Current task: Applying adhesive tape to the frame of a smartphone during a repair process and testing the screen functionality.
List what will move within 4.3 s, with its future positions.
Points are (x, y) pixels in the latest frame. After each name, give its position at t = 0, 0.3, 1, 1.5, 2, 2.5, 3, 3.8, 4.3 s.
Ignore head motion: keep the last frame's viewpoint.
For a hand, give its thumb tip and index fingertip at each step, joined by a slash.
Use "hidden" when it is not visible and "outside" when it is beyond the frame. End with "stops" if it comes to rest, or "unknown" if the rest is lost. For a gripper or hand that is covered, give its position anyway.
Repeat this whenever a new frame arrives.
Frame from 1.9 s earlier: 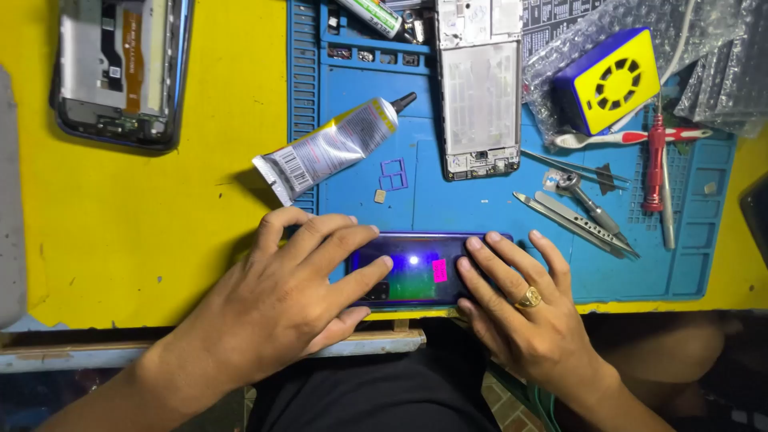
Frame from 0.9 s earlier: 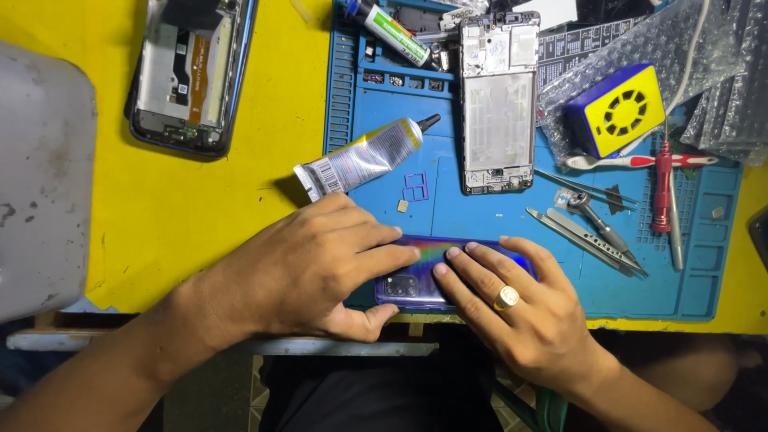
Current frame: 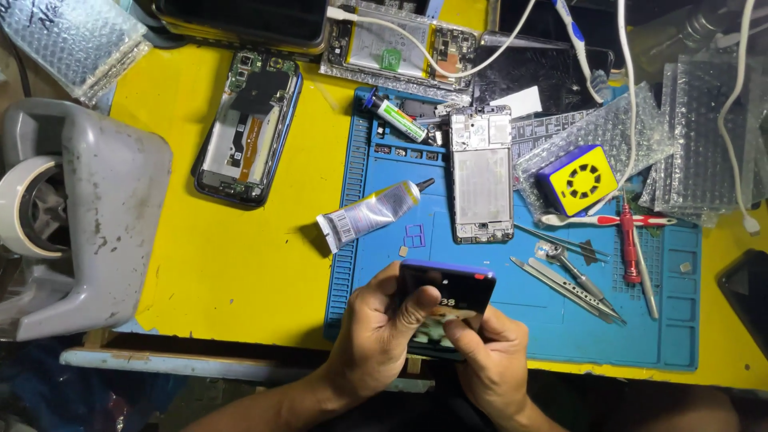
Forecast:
blue smartphone: (444, 307) (449, 302) (435, 298) (434, 309) (422, 333) (418, 359) (388, 395) (352, 418) outside
left hand: (433, 294)/(439, 288) (439, 280)/(450, 278) (390, 250)/(434, 255) (398, 252)/(440, 270) (412, 281)/(433, 270) (410, 317)/(432, 302) (370, 358)/(391, 342) (320, 382)/(343, 382) outside
right hand: (450, 323)/(447, 302) (453, 315)/(448, 301) (459, 299)/(421, 288) (464, 302)/(420, 298) (475, 325)/(416, 323) (462, 346)/(412, 372) (419, 415)/(390, 396) (398, 422)/(371, 420) outside

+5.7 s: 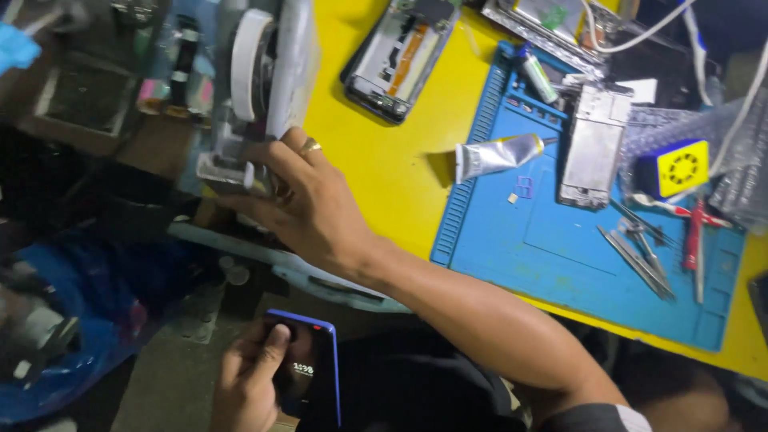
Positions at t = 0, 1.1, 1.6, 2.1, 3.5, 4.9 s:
blue smartphone: (304, 372) (379, 342) (389, 327) (401, 337) (487, 386) (494, 381)
gray tape dispenser: (258, 96) (360, 161) stops
strip of clear tape: hidden hidden hidden (456, 250) (506, 389) (506, 374)
left hand: (281, 329)/(293, 337) (390, 303)/(400, 312) (398, 294)/(418, 280) (417, 314)/(421, 316) (514, 390)/(473, 394) (505, 389)/(496, 387)
right hand: (229, 205)/(239, 161) (446, 236)/(442, 226) (458, 243)/(458, 246) (466, 253)/(464, 252) (516, 392)/(528, 390) (520, 375)/(515, 386)

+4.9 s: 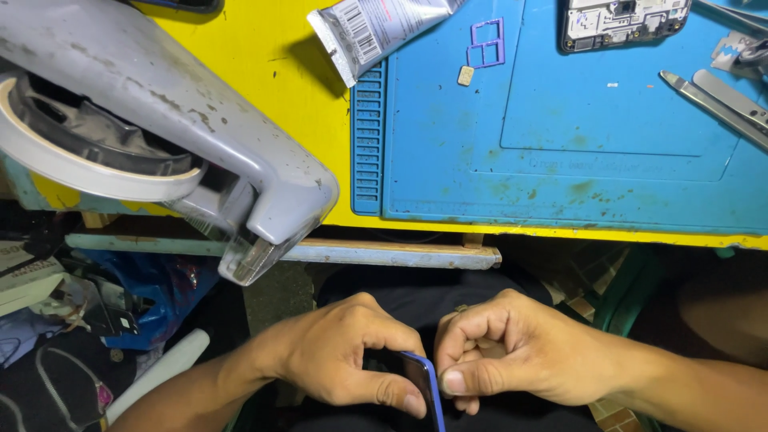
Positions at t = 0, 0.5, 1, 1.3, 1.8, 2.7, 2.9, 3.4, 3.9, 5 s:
blue smartphone: (414, 394) (383, 387) (330, 360) (326, 367) (284, 384) (246, 333) (258, 329) (268, 335) (248, 350) (238, 371)
strip of clear tape: (434, 382) (397, 348) (360, 283) (364, 281) (247, 284) hidden hidden hidden hidden hidden
strip of clear tape: hidden hidden hidden hidden hidden hidden hidden (300, 270) (299, 315) (273, 387)
left hand: (419, 412)/(427, 391) (388, 382)/(382, 374) (329, 313)/(348, 363) (332, 304)/(351, 366) (243, 321)/(309, 354) (215, 321)/(244, 284) (232, 315)/(261, 283) (268, 336)/(266, 273) (258, 363)/(259, 298) (246, 391)/(256, 306)
right hand: (448, 388)/(451, 392) (404, 355)/(400, 359) (371, 307)/(363, 279) (364, 319)/(371, 288) (347, 266)/(365, 268) (258, 266)/(264, 257) (279, 276)/(280, 268) (306, 278)/(306, 283) (304, 320)/(313, 326) (274, 392)/(284, 393)

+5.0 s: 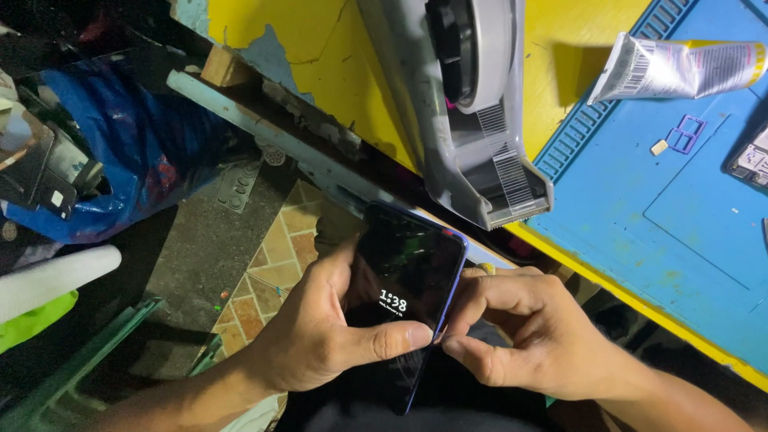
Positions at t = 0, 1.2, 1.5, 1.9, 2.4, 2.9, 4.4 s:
blue smartphone: (398, 307) (396, 323) (395, 322) (374, 278) (363, 236) (370, 246) (374, 257)
strip of clear tape: (438, 338) (408, 328) (403, 324) hidden hidden hidden hidden
strip of clear tape: hidden hidden hidden hidden hidden (541, 230) (408, 349)
left hand: (425, 332)/(431, 250) (387, 284)/(422, 274) (388, 282)/(420, 283) (371, 288)/(382, 246) (371, 265)/(378, 206) (390, 287)/(384, 216) (387, 358)/(395, 242)
right hand: (444, 345)/(449, 349) (405, 327)/(428, 335) (407, 345)/(429, 298) (545, 245)/(588, 220) (528, 218)/(533, 198) (543, 243)/(542, 243) (416, 355)/(422, 358)

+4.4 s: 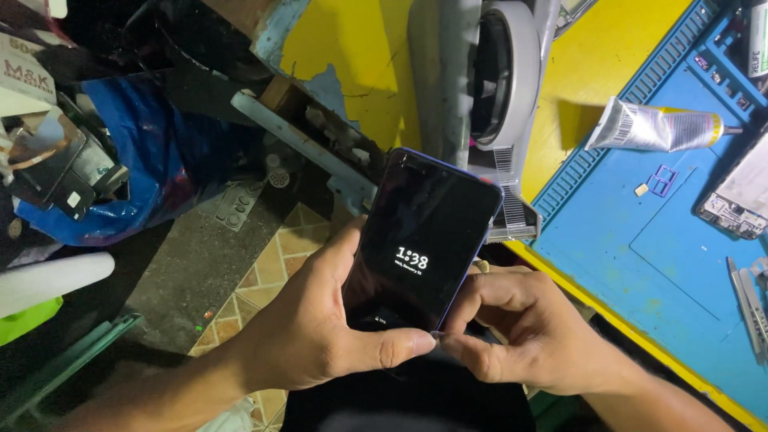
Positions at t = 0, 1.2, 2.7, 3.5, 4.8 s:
blue smartphone: (414, 258) (413, 279) (407, 232) (460, 213) (490, 210)
strip of clear tape: (437, 340) (413, 334) hidden hidden hidden
strip of clear tape: hidden hidden hidden (573, 221) (490, 342)
left hand: (426, 340)/(429, 248) (404, 265)/(431, 258) (429, 295)/(420, 222) (490, 325)/(471, 189) (494, 289)/(478, 187)
right hand: (445, 345)/(448, 348) (410, 321)/(430, 309) (583, 214)/(591, 204) (572, 232)/(569, 230) (543, 360)/(540, 364)

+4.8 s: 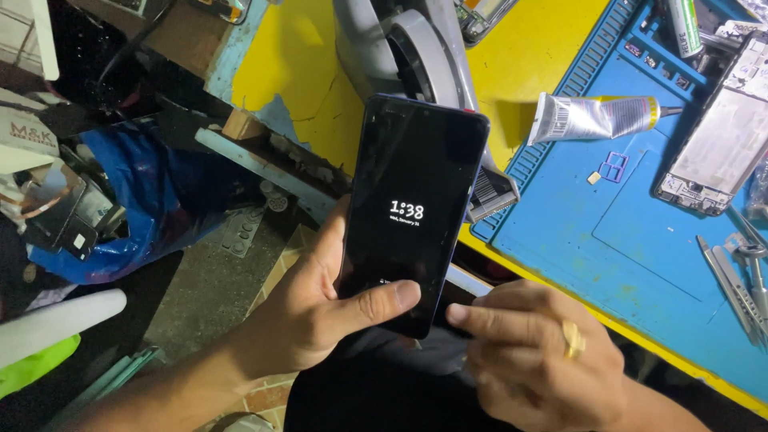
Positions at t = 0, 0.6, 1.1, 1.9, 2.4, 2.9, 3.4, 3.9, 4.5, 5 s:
blue smartphone: (410, 216) (421, 224) (432, 227) (430, 228) (428, 232) (406, 242) (399, 248) (465, 328) (409, 292) (402, 318)
strip of clear tape: (419, 342) (440, 337) (442, 341) (441, 343) (438, 340) (421, 360) hidden hidden hidden hidden
left hand: (412, 290)/(405, 195) (426, 332)/(414, 217) (437, 346)/(427, 217) (436, 308)/(423, 215) (424, 284)/(412, 229) (395, 278)/(407, 229) (370, 265)/(417, 246) (408, 390)/(448, 323) (358, 231)/(382, 186) (405, 257)/(412, 231)
right hand: (474, 354)/(473, 359) (458, 342)/(461, 352) (451, 344)/(460, 353) (450, 347)/(452, 355) (442, 335)/(460, 353) (426, 362)/(414, 363) (397, 355)/(441, 309) (619, 281)/(486, 259) (444, 364)/(478, 317) (510, 224)/(491, 180)

